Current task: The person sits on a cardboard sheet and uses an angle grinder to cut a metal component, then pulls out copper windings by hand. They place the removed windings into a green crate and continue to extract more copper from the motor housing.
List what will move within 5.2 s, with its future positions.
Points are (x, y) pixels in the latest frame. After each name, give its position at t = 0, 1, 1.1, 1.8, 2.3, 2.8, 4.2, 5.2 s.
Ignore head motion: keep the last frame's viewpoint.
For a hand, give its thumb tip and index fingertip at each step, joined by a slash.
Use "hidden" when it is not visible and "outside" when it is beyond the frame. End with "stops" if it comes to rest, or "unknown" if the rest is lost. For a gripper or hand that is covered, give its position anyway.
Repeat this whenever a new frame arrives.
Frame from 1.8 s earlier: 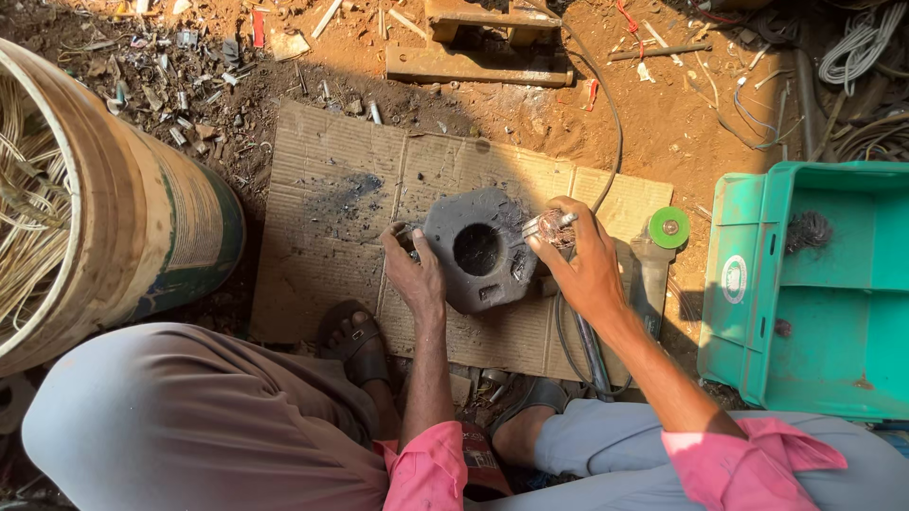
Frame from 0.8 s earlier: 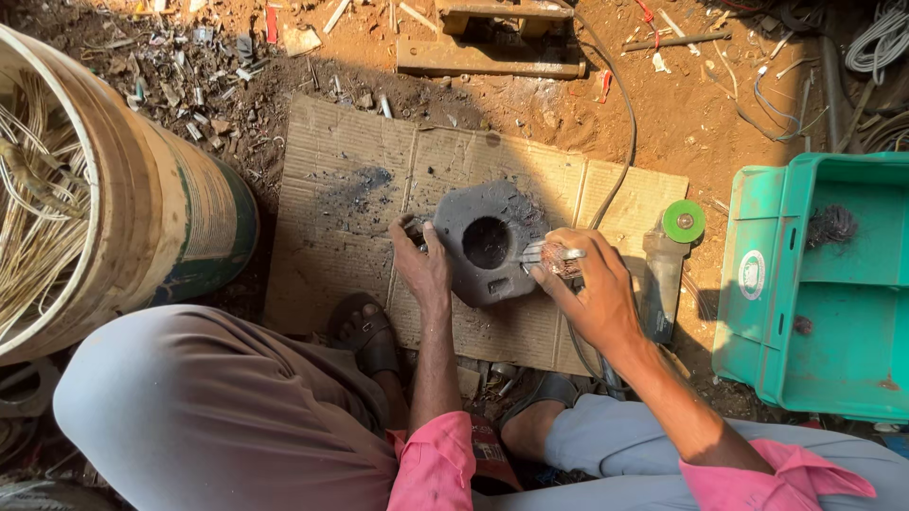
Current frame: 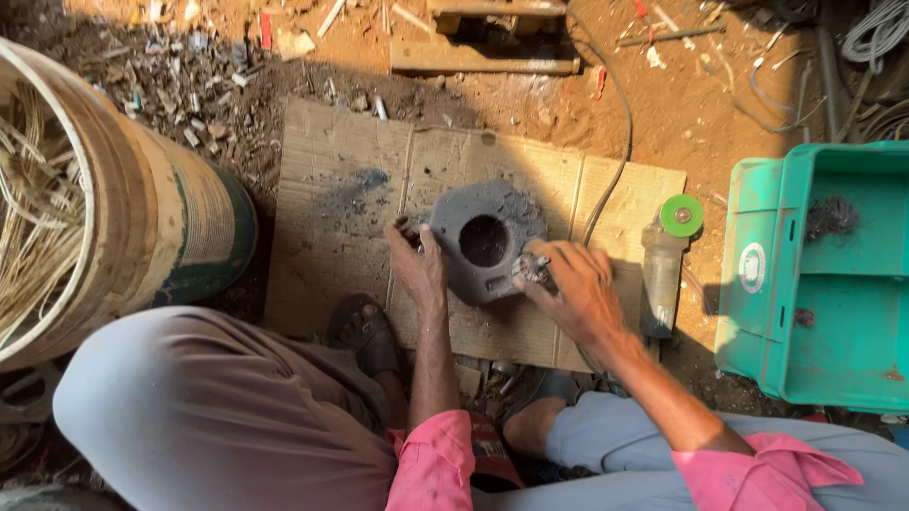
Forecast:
motor armature with copper windings: (533, 270) (528, 271) (542, 267) (551, 264) (535, 265) (501, 265) (509, 270) (514, 270)
left hand: (423, 226)/(405, 217) (427, 226)/(403, 214) (427, 228)/(406, 218) (433, 227)/(412, 220) (486, 190)/(472, 152) (436, 267)/(439, 253) (441, 277)/(433, 272) (436, 285)/(431, 272)
right hand: (516, 284)/(530, 245) (519, 290)/(525, 250) (529, 281)/(541, 243) (531, 280)/(549, 248) (521, 282)/(542, 257) (498, 282)/(503, 246) (500, 289)/(508, 246) (505, 288)/(514, 245)

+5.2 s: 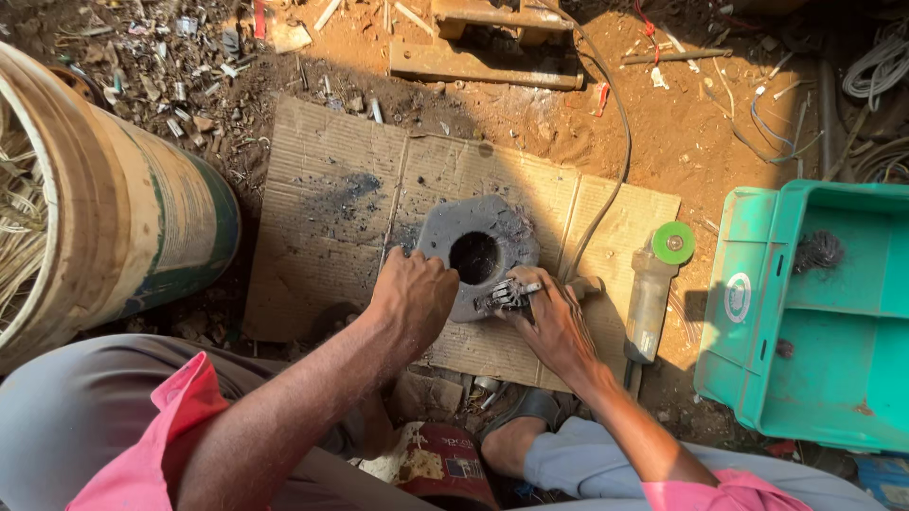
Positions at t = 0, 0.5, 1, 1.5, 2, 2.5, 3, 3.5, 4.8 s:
motor armature with copper windings: (513, 292) (534, 212) (511, 209) (509, 210) (497, 220) (521, 206) (498, 246) (466, 333) (489, 309)
left hand: (432, 304)/(427, 290) (428, 288)/(427, 272) (425, 286)/(421, 270) (427, 284)/(420, 271) (445, 261)/(446, 242) (447, 274)/(436, 265) (424, 295)/(414, 301) (438, 196)/(412, 134) (432, 202)/(412, 143)
right hand: (502, 310)/(515, 267) (522, 237)/(547, 192) (495, 222)/(514, 185) (500, 226)/(513, 187) (482, 236)/(499, 197) (505, 221)/(525, 181) (487, 260)/(501, 225) (457, 354)/(466, 310) (493, 325)/(479, 280)

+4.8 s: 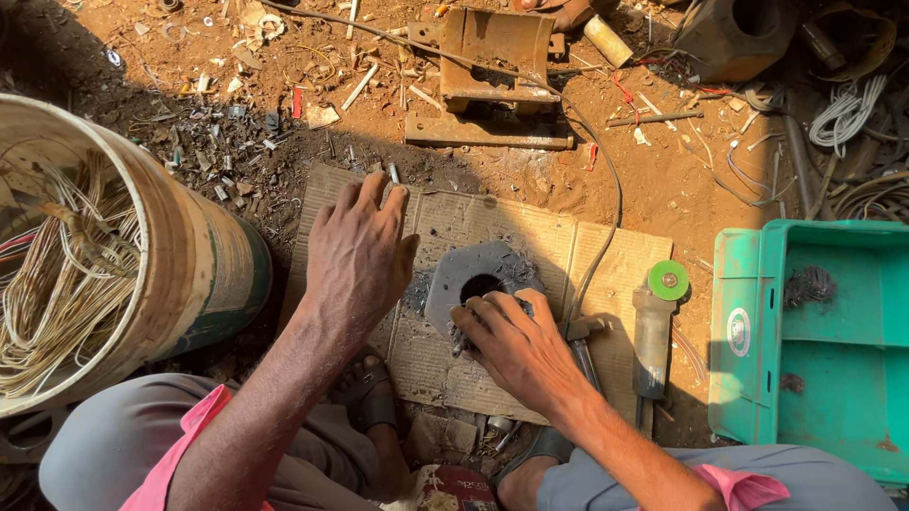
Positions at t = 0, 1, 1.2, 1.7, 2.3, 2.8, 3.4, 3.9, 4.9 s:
motor armature with copper windings: (466, 335) (467, 328) (481, 308) (499, 261) (492, 248) (492, 248) (503, 241) (493, 248) (498, 250)
left hand: (413, 241)/(394, 191) (412, 250)/(396, 215) (411, 256)/(392, 222) (409, 255)/(394, 234) (402, 258)/(394, 245) (404, 261)/(396, 248) (409, 266)/(402, 254) (409, 272)/(407, 256) (412, 282)/(413, 261)
right hand: (470, 350)/(456, 309) (469, 346)/(465, 306) (480, 326)/(480, 285) (490, 269)/(501, 237) (483, 259)/(497, 236) (487, 253)/(501, 227) (493, 254)/(507, 231) (481, 261)/(498, 226) (487, 260)/(504, 231)

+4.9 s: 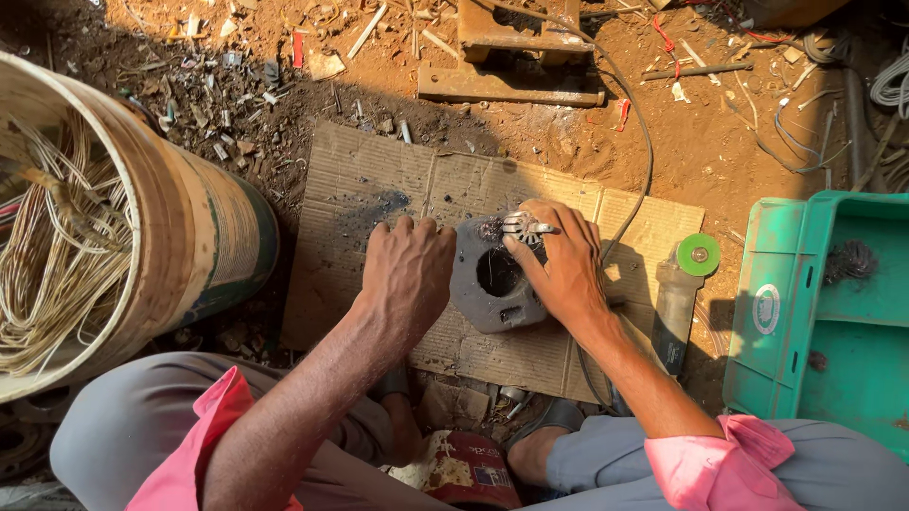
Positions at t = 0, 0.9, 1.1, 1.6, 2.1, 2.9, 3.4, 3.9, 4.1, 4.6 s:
motor armature with copper windings: (521, 229) (500, 257) (498, 259) (483, 241) (475, 239) (463, 256) (464, 244) (476, 250) (475, 254) (472, 268)
left hand: (430, 261)/(432, 239) (489, 253)/(474, 251) (482, 236)/(475, 240) (462, 203)/(451, 216) (450, 184)/(445, 205) (443, 185)/(447, 208) (424, 174)/(436, 197) (453, 182)/(445, 210) (459, 189)/(447, 215) (455, 197)/(456, 219)
right hand: (509, 240)/(529, 208) (490, 290)/(504, 217) (497, 292)/(497, 226) (495, 280)/(510, 219) (492, 268)/(504, 245) (488, 281)/(500, 277) (493, 285)/(500, 283) (505, 271)/(512, 255) (502, 278)/(509, 260) (497, 284)/(502, 274)

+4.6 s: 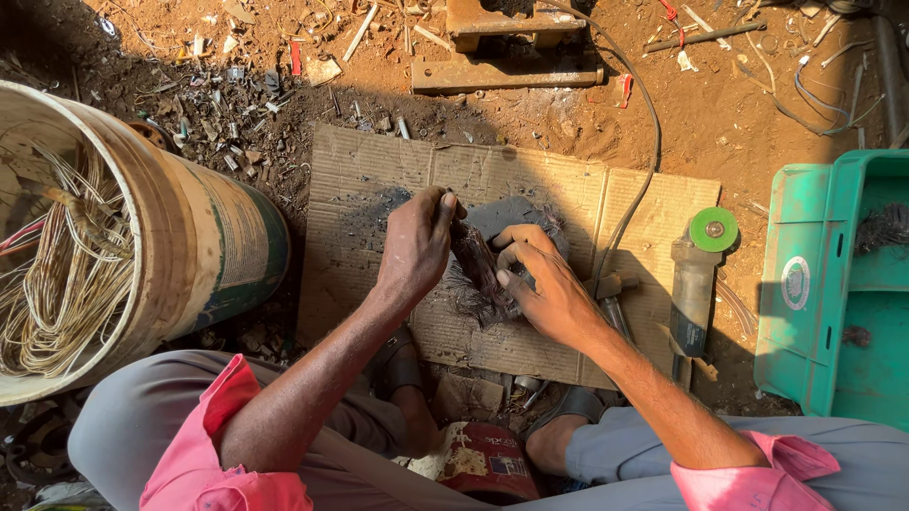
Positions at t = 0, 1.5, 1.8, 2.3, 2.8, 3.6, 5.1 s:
motor armature with copper windings: (474, 263) (478, 264) (474, 267) (470, 268) (471, 261) (463, 250) (491, 251)
left hand: (452, 192)/(456, 214) (459, 199)/(454, 221) (451, 202)/(457, 223) (445, 205)/(452, 231) (453, 189)/(454, 213) (449, 185)/(445, 207) (486, 197)/(464, 218)
right hand: (500, 277)/(505, 267) (503, 280)/(510, 268) (500, 283)/(504, 274) (498, 298)/(501, 293) (494, 297)/(509, 264) (500, 310)/(500, 294) (518, 284)/(519, 271)

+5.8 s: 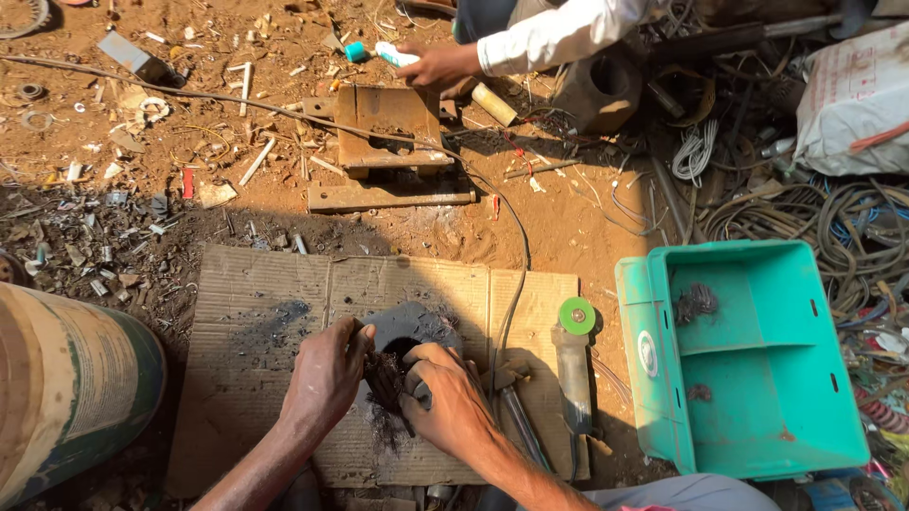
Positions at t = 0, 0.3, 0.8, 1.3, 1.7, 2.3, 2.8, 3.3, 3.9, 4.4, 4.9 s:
motor armature with copper windings: (384, 380) (404, 393) (456, 368) (468, 358) (477, 342) (473, 355) (475, 356) (471, 357) (392, 366) (389, 370) (385, 374)
left hand: (371, 326)/(360, 352) (386, 335)/(378, 349) (421, 314)/(416, 330) (427, 312)/(427, 336) (428, 308)/(426, 330) (431, 315)/(431, 337) (440, 318)/(427, 340) (435, 314)/(430, 340) (377, 331)/(361, 351) (377, 337)/(355, 356) (360, 323)/(351, 347)
right hand: (410, 401)/(413, 388) (426, 409)/(432, 393) (486, 368)/(488, 355) (501, 355)/(507, 348) (522, 339)/(524, 334) (513, 355)/(521, 350) (515, 352)/(517, 345) (504, 354)/(508, 344) (416, 383)/(416, 345) (395, 380)/(404, 351) (415, 365)/(424, 337)

